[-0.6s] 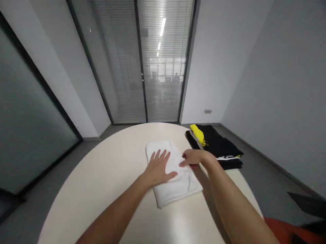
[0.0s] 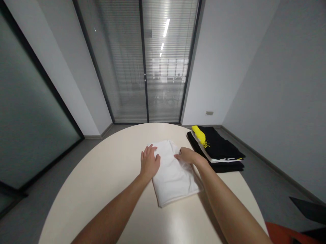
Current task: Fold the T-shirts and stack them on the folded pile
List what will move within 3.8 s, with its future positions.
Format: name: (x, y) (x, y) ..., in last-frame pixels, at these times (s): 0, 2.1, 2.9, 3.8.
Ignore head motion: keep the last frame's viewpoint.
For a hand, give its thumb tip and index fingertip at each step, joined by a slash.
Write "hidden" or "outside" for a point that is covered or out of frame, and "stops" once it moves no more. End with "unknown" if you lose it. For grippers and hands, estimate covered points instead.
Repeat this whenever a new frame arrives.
white T-shirt: (174, 174) (214, 143) (226, 144) (219, 146)
left hand: (156, 155)/(157, 149) (161, 160)/(158, 150) (161, 160)/(160, 154) (161, 164)/(158, 153)
right hand: (175, 156)/(180, 155) (219, 126)/(221, 123) (191, 132)/(189, 128) unknown

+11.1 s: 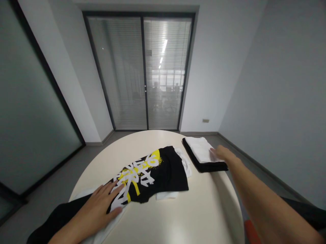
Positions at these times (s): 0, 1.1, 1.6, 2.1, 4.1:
black T-shirt with yellow and white print: (138, 180) (136, 202) stops
white T-shirt: hidden (200, 106) (141, 118) (133, 182) (107, 212)
plain black T-shirt: (206, 165) (206, 165) (206, 165) (206, 155) (141, 170)
left hand: (117, 208)/(122, 185) (141, 193)/(127, 161) unknown

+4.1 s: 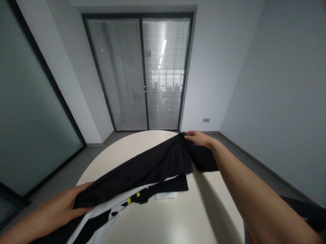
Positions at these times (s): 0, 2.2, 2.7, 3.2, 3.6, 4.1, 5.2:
plain black T-shirt: (140, 171) (95, 202) (95, 202) (95, 202) hidden hidden hidden
black T-shirt with pink lettering: (205, 160) (184, 102) (182, 123) (124, 162) (129, 178) (126, 163) (121, 136)
left hand: (90, 200)/(93, 180) (189, 216)/(179, 179) (170, 224)/(168, 187) unknown

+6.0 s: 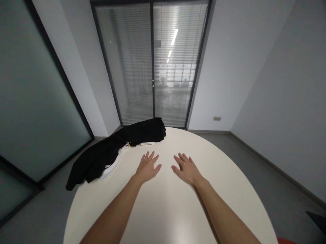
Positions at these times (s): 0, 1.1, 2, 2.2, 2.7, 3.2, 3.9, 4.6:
black T-shirt with pink lettering: (120, 140) (120, 140) (120, 140) (120, 140) (120, 140) (123, 140) (126, 145) (135, 161)
left hand: (160, 166)/(158, 156) (162, 166)/(160, 156) (158, 161)/(156, 152) (149, 154)/(147, 147) (134, 150)/(132, 142) (143, 150)/(147, 142) (148, 154)/(151, 149) (164, 163)/(162, 156)

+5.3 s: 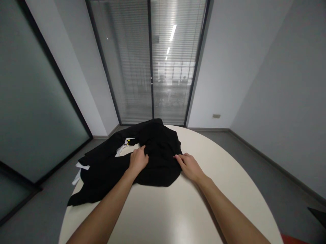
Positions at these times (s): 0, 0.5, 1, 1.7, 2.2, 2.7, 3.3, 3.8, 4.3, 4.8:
black T-shirt with pink lettering: (150, 163) (150, 165) (156, 166) (164, 184) (168, 191) (170, 193) (170, 193) (167, 182) (164, 181) (163, 178)
left hand: (146, 154)/(145, 146) (179, 179)/(185, 174) (175, 170)/(169, 157) (183, 183)/(184, 173) (180, 180)/(180, 175) (179, 178)/(178, 186) (178, 176)/(179, 173) (138, 148)/(137, 145) (137, 148)/(144, 143) (147, 155)/(137, 138)
right hand: (176, 155)/(174, 160) (181, 150)/(182, 144) (200, 148)/(197, 146) (188, 153)/(187, 150) (206, 150)/(206, 144) (183, 156)/(184, 154) (209, 146)/(204, 149) (220, 152)/(219, 150) (194, 160)/(197, 152) (192, 157)/(197, 144)

